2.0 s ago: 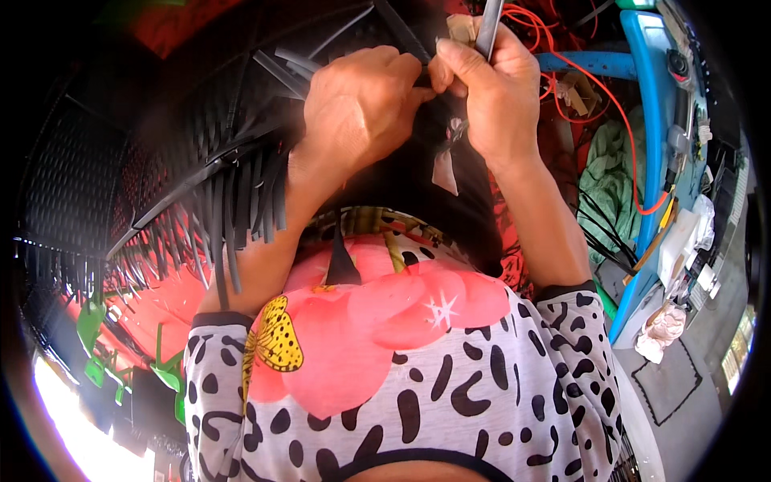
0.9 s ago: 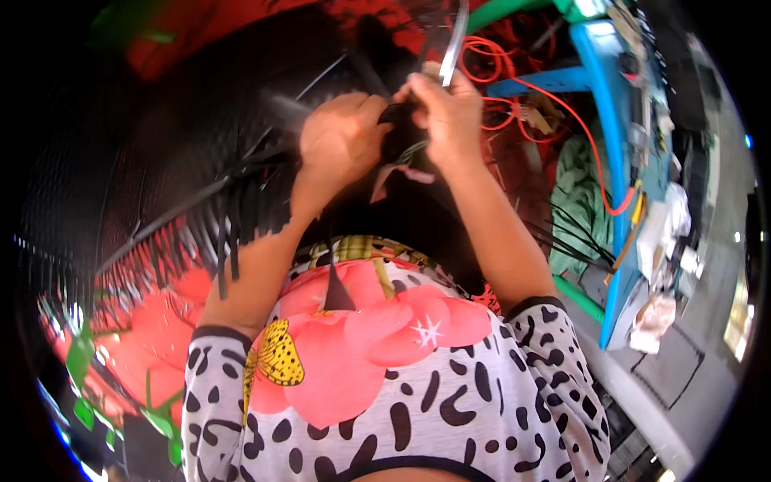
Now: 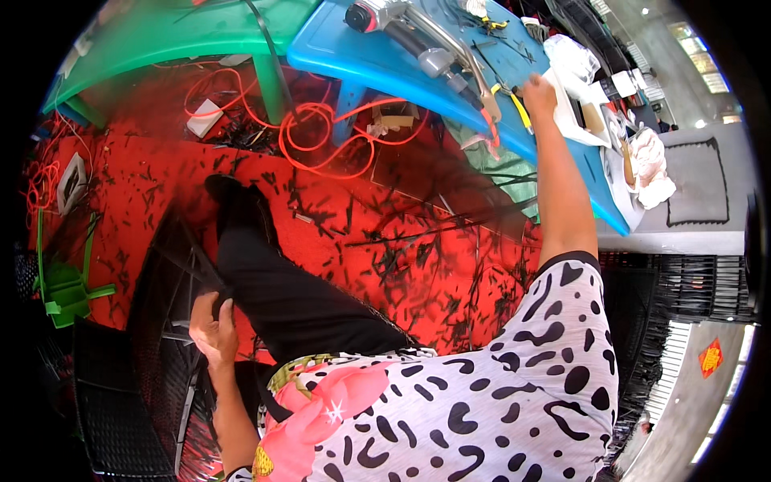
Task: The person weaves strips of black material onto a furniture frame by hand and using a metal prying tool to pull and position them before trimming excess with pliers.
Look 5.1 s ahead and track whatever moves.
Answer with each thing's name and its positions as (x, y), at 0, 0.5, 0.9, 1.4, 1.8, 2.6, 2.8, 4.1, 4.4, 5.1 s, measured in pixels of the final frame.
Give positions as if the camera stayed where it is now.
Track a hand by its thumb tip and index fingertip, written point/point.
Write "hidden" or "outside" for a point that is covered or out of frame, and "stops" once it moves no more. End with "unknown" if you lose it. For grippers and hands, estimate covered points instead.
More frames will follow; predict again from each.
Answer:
black woven wicker furniture frame: (157, 368) (155, 372) (159, 390) (174, 393) (176, 393) (174, 395) (175, 375) (165, 393) stops
yellow-handled cutting pliers: (512, 101) (532, 71) (411, 197) (332, 289) (258, 277) (229, 268) (264, 236) (478, 121) stops
black wicker wrapping strip: (211, 277) (216, 283) (216, 272) (217, 257) (219, 262) (214, 270) (212, 271) (202, 278) (213, 289) (209, 294)
left hand: (225, 298)/(216, 292) (226, 298)/(216, 291) (226, 289)/(215, 282) (233, 281)/(220, 275) (235, 284)/(223, 279) (234, 289)/(223, 285) (241, 280)/(230, 273) (244, 290)/(232, 286) stops
right hand: (520, 80)/(525, 74) (555, 85)/(560, 89) (425, 164)/(419, 157) (332, 269)/(334, 259) (297, 262)/(272, 232) (261, 255)/(242, 238) (289, 236)/(283, 211) (204, 281)/(199, 274) (211, 290)/(209, 280) (207, 286)/(202, 289)

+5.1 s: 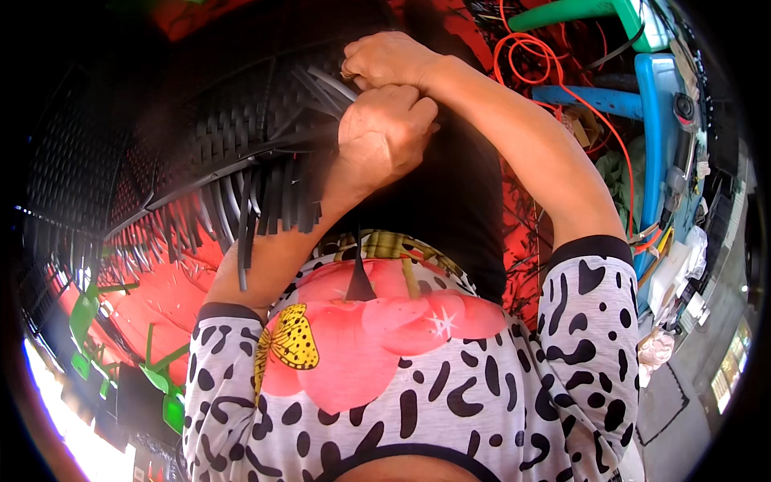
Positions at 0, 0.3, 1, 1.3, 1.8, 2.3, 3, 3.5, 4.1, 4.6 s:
black woven wicker furniture frame: (199, 139) (202, 145) (209, 143) (210, 149) (226, 130) (249, 122) (251, 121) (224, 139) (150, 138) (347, 4)
black wicker wrapping strip: (354, 82) (355, 78) (441, 106) (444, 108) (448, 111) (466, 125) (464, 148) (454, 144) (452, 66) outside
left hand: (424, 126)/(426, 111) (428, 125)/(430, 109) (427, 119)/(424, 106) (431, 123)/(423, 112) (432, 129)/(428, 119) (444, 141)/(439, 138) (442, 141)/(438, 139) (441, 127)/(443, 112) (449, 103)/(445, 79) outside
right hand: (363, 75)/(351, 71) (379, 71)/(354, 65) (450, 93)/(452, 83) (454, 92)/(455, 87) (449, 113)/(455, 105) (472, 128)/(476, 121) (460, 124)/(471, 110) (473, 91)/(467, 79) (439, 68)/(456, 21) (496, 8)/outside

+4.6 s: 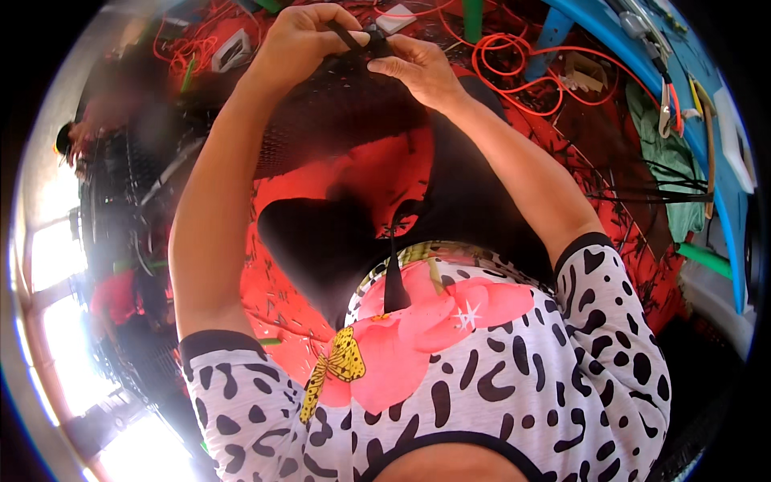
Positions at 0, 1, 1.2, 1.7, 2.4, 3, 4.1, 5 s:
black woven wicker furniture frame: (289, 127) (311, 121) (305, 104) (211, 143) (223, 175) (182, 211) (200, 205) (200, 186)
black wicker wrapping strip: (349, 39) (354, 12) (356, 5) hidden hidden (426, 130) (500, 94) (473, 56)
left hand: (333, 43)/(344, 31) (347, 4)/(355, 2) (358, 2)/(356, 7) (357, 8)/(360, 8) (379, 30)/(373, 26) (392, 105)/(387, 102) (426, 86)/(416, 73) (421, 86)/(410, 55)
right hand: (359, 63)/(357, 50) (371, 30)/(378, 25) (398, 21)/(403, 5) (352, 21)/(348, 9) (361, 28)/(394, 48) (410, 139)/(423, 146) (483, 99)/(496, 107) (468, 61)/(465, 64)

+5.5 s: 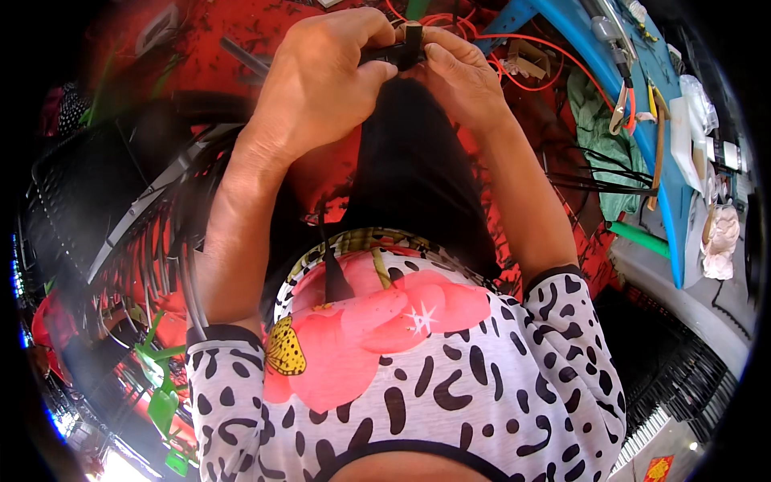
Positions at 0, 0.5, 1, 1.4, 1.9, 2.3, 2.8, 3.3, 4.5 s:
black woven wicker furniture frame: (127, 187) (128, 191) (127, 188) (143, 192) (149, 196) (157, 195) (158, 200) (154, 198) (190, 193)
black wicker wrapping strip: (413, 39) (406, 54) (413, 60) (417, 73) (412, 64) (396, 43) (369, 48) (358, 55) (375, 92)
left hand: (383, 60)/(389, 39) (387, 61)/(373, 43) (394, 68)/(370, 56) (396, 74)/(388, 62) (392, 82)/(380, 54) (392, 82)/(374, 13) (383, 89)/(361, 22) (379, 95)/(366, 72) (378, 141)/(382, 113)
right hand: (431, 39)/(402, 22) (417, 46)/(396, 37) (433, 53)/(404, 33) (414, 82)/(415, 59) (420, 51)/(415, 46) (390, 43)/(405, 46) (363, 52)/(378, 56) (359, 67)/(383, 72) (394, 80)/(375, 68)

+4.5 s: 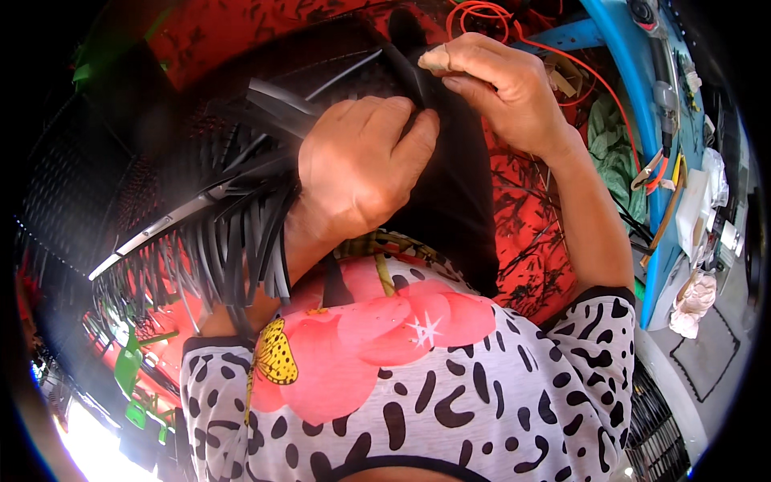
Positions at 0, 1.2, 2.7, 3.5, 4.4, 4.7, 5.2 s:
black woven wicker furniture frame: (169, 175) (175, 135) (182, 165) (178, 170) (200, 175) (202, 177) (207, 174)
yellow-handled cutting pliers: (677, 169) (689, 161) (445, 155) (438, 158) (467, 67) (471, 73) (478, 83)
black wicker wrapping strip: (422, 82) (392, 71) (390, 107) (388, 111) (409, 128) stops
left hand: (411, 142)/(425, 112) (368, 107)/(390, 81) (373, 152)/(389, 126) (369, 155)/(387, 130) (386, 183)/(407, 152) stops
right hand: (447, 75)/(430, 54) (687, 166)/(688, 160) (462, 210)/(462, 193) (471, 167)/(443, 99) (479, 109)/(460, 71) (487, 110)/(473, 72) (484, 122)/(476, 83)

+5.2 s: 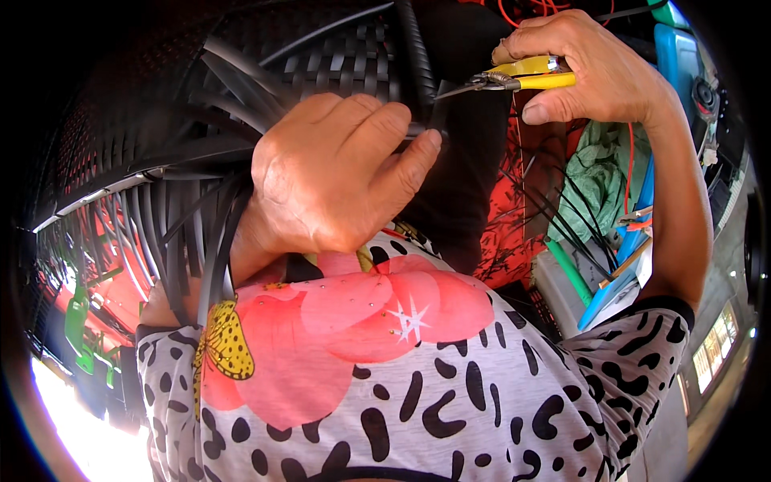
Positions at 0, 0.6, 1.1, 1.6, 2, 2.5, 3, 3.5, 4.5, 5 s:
black woven wicker furniture frame: (169, 120) (168, 118) (184, 106) (130, 111) (130, 119) (155, 115) (168, 106) (169, 108) (191, 103) (198, 105)
yellow-handled cutting pliers: (518, 76) (553, 52) (669, 186) (656, 208) stops
black wicker wrapping strip: (440, 111) (448, 110) (428, 91) (410, 74) (413, 90) (438, 143) (450, 130) (455, 133) (454, 113) (459, 125)
left hand: (391, 165)/(436, 133) (399, 157)/(439, 132) (361, 109)/(392, 99) (376, 111)/(403, 94) (388, 125)/(402, 103) (379, 157)/(385, 129) (388, 152)/(382, 135) (393, 153)/(385, 136) (410, 146)/(399, 133) (419, 148)/(412, 136)
right hand: (521, 127)/(515, 75) (547, 90)/(554, 58) (666, 168)/(672, 176) (465, 83)/(456, 69) (433, 89)/(434, 77) (424, 136)/(431, 109) (436, 130)/(447, 109) (448, 125)/(451, 104) (468, 111)/(467, 99) (446, 91)/(460, 91)

